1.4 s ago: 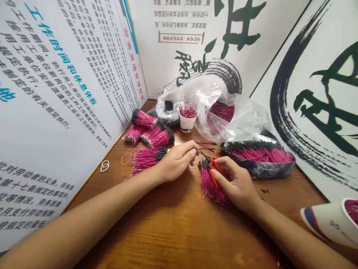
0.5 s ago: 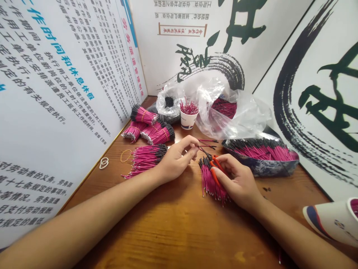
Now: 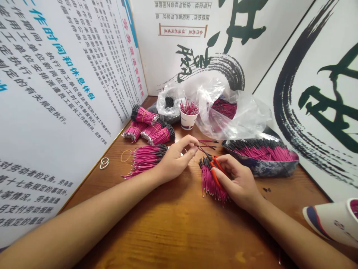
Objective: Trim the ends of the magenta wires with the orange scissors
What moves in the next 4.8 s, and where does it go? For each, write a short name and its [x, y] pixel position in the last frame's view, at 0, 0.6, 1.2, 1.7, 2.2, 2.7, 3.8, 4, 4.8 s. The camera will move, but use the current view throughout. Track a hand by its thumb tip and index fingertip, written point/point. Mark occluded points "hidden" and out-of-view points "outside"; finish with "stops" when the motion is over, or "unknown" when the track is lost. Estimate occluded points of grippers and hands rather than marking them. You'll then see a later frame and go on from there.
left hand: [198, 149]/[198, 150] [198, 149]/[199, 150] [198, 149]/[198, 150] [198, 149]/[199, 150] [199, 149]/[199, 152] [198, 149]/[198, 150] [196, 148]/[201, 150] [200, 152]/[201, 154] [185, 145]/[190, 147]

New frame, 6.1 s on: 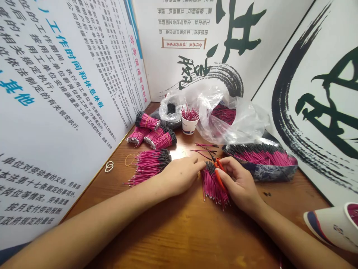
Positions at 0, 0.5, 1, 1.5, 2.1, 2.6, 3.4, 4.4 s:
left hand: [198, 173]/[200, 172] [203, 170]/[199, 174] [200, 171]/[197, 175] [204, 154]/[200, 155] [197, 151]/[198, 156] [200, 153]/[200, 154] stops

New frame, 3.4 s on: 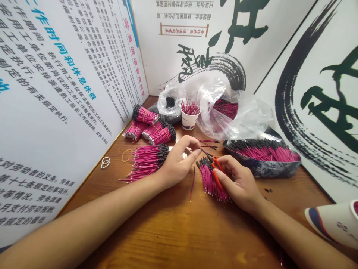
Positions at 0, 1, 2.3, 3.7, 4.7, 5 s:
magenta wire with black tip: [192, 184] [192, 184] [192, 184] [192, 184] [199, 157] [201, 149]
left hand: [201, 150]/[200, 151] [201, 150]/[199, 151] [200, 150]/[199, 151] [159, 145]/[159, 150] [196, 164]/[195, 164] [198, 144]/[199, 146]

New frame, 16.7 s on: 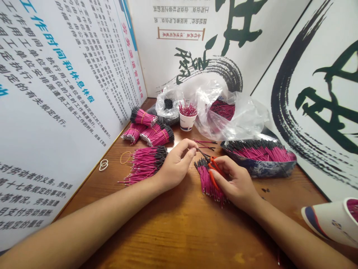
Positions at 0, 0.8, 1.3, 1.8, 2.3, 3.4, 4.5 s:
left hand: [196, 149]/[198, 153] [196, 149]/[198, 153] [196, 148]/[197, 154] [195, 147]/[196, 154] [197, 148]/[195, 150] [197, 153]/[195, 154] [201, 155]/[200, 157]

